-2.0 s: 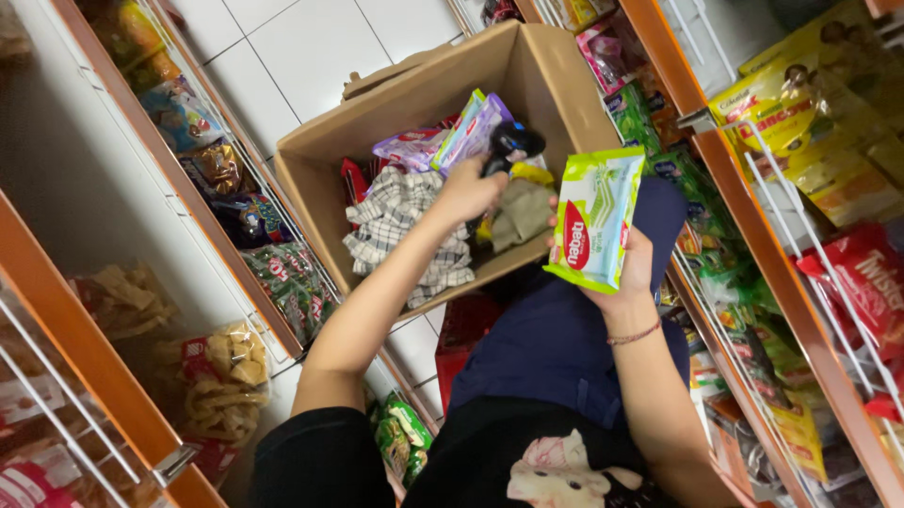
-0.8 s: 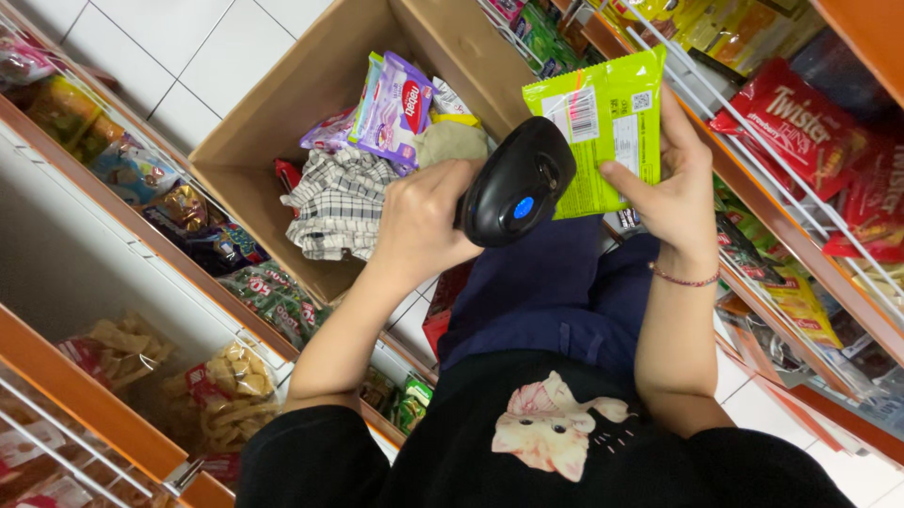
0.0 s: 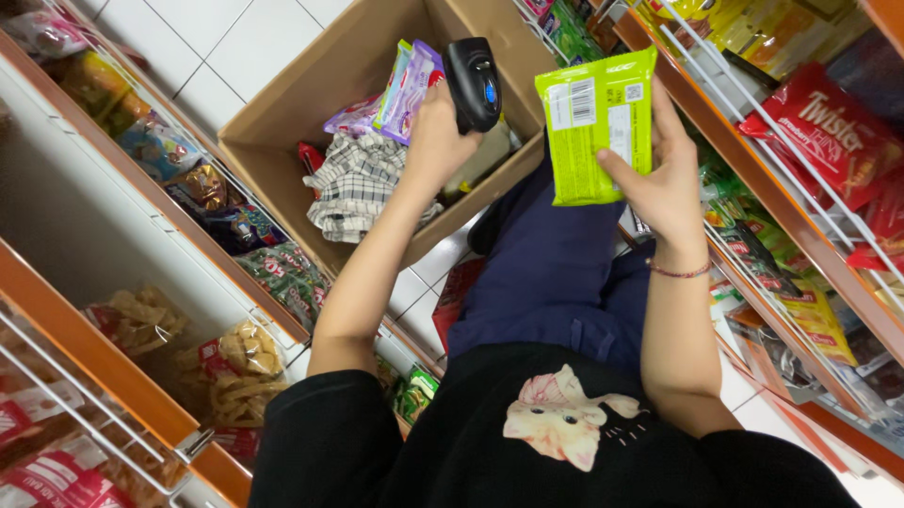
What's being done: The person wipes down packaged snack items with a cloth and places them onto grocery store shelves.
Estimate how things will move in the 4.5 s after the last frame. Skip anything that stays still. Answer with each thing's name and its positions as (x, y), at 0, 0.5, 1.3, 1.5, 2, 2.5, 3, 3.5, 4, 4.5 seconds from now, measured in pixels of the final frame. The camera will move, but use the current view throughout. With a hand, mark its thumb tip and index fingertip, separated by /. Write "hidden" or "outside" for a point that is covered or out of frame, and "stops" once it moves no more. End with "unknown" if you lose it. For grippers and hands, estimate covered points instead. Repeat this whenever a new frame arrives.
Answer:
green Nabati wafer packet: (597, 127) (593, 128) (863, 218) outside outside outside outside outside outside outside
black barcode scanner: (470, 87) (469, 97) (480, 135) stops
left hand: (478, 126)/(456, 90) (473, 127)/(448, 116) (806, 243)/(847, 179) outside outside outside outside outside outside (425, 133)/(417, 105)
right hand: (601, 156)/(643, 71) (596, 154)/(638, 70) (826, 254)/outside outside outside outside outside outside outside (587, 120)/(593, 85)

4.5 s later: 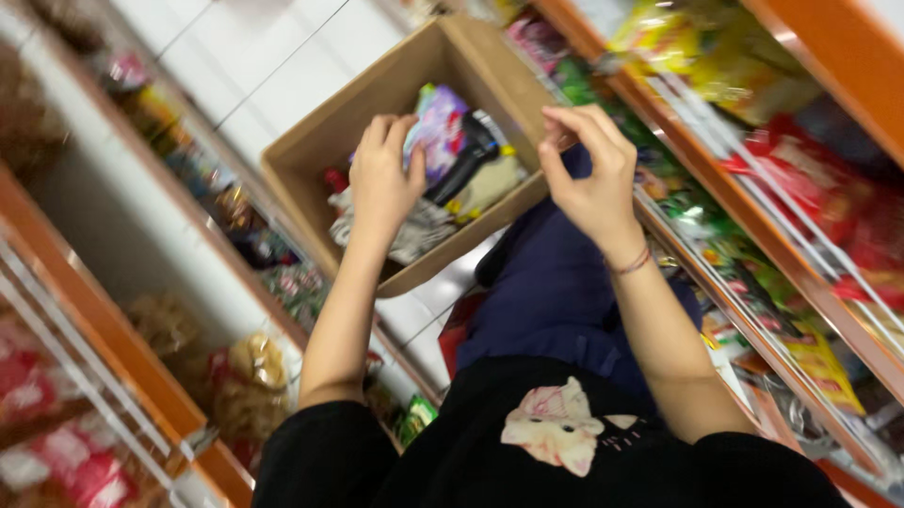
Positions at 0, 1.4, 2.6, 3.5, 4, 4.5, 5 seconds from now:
purple Nabati wafer packet: (438, 130) (493, 115) outside outside outside outside outside
left hand: (419, 148)/(413, 124) (479, 167)/(443, 102) outside outside outside outside (650, 152)/(663, 117)
right hand: (546, 139)/(547, 109) (519, 148)/(519, 116) outside outside outside outside (807, 178)/(853, 165)

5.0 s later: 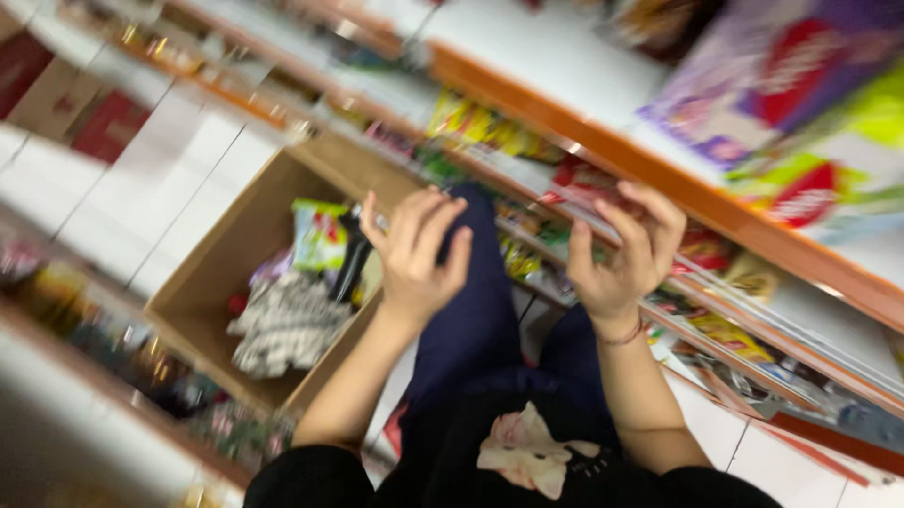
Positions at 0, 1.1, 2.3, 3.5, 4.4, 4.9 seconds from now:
green Nabati wafer packet: (319, 234) (337, 201) (449, 237) (490, 238) (458, 235) (475, 264)
olive green cloth: hidden (390, 257) (365, 240) (436, 264) (421, 285) (400, 240)
left hand: (465, 226)/(458, 202) (339, 213)/(320, 187) (372, 238)/(370, 229) (483, 326)/(478, 276) (467, 344)/(457, 287) (445, 264)/(429, 219)
right hand: (583, 217)/(601, 204) (388, 220)/(377, 194) (490, 202)/(430, 201) (538, 253)/(471, 200) (502, 230)/(445, 200) (490, 233)/(453, 205)

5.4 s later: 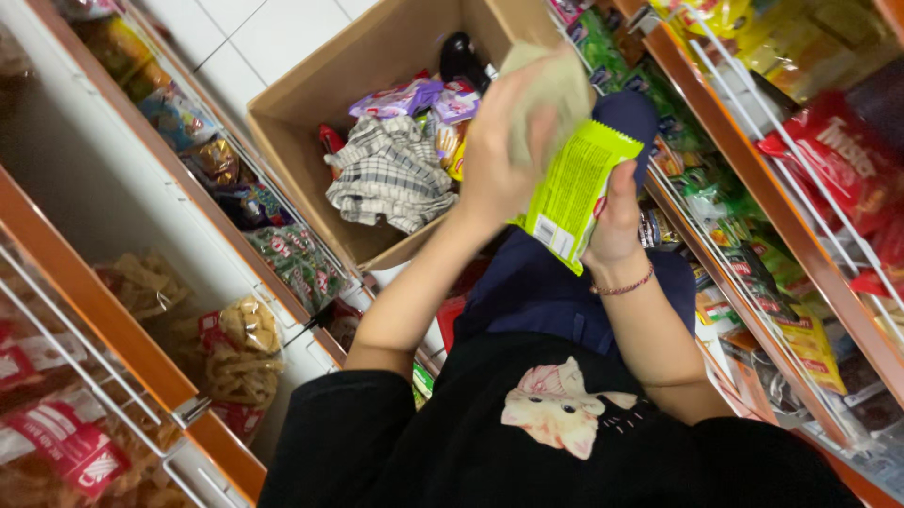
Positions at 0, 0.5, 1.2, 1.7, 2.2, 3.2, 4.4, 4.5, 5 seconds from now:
black barcode scanner: (460, 61) (460, 61) (460, 61) (460, 61) (460, 61) (460, 61) (495, 80) (494, 79) (457, 97)
green Nabati wafer packet: (579, 193) (580, 142) (548, 117) (538, 163) (569, 115) (572, 181) (618, 145) (614, 147) (586, 132)
olive green cloth: (544, 102) (507, 136) hidden hidden hidden hidden (519, 168) stops
white checkered cloth: (387, 175) (387, 175) (475, 129) (455, 129) (454, 166) (509, 137) (446, 185) stops
left hand: (551, 117)/(539, 75) (508, 155)/(493, 109) (506, 199)/(503, 133) (514, 172)/(511, 119) (431, 163)/(414, 124) (545, 190)/(532, 132) (540, 97)/(498, 58) (543, 105)/(494, 52) (489, 163)/(481, 106)
right hand: (638, 156)/(568, 136) (640, 100)/(573, 78) (568, 104)/(514, 74) (568, 137)/(519, 111) (697, 94)/(576, 29) (618, 147)/(552, 113) (684, 113)/(586, 101) (684, 115)/(582, 102) (616, 130)/(590, 102)

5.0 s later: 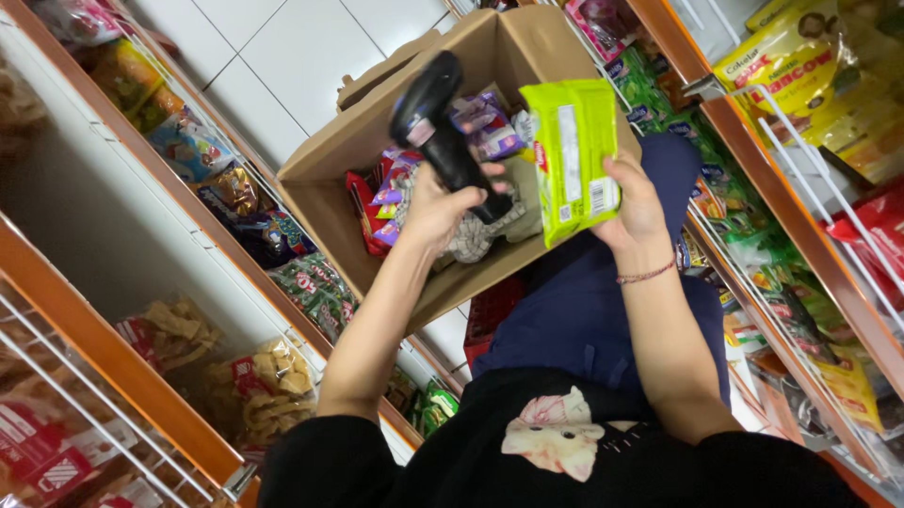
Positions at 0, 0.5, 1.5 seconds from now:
black barcode scanner: (445, 134) (545, 252) (526, 254)
green Nabati wafer packet: (573, 159) (587, 135) (632, 135)
left hand: (480, 193)/(469, 137) (527, 287)/(516, 236) (541, 291)/(519, 255)
right hand: (602, 158)/(575, 130) (613, 149)/(604, 104) (605, 172)/(618, 134)

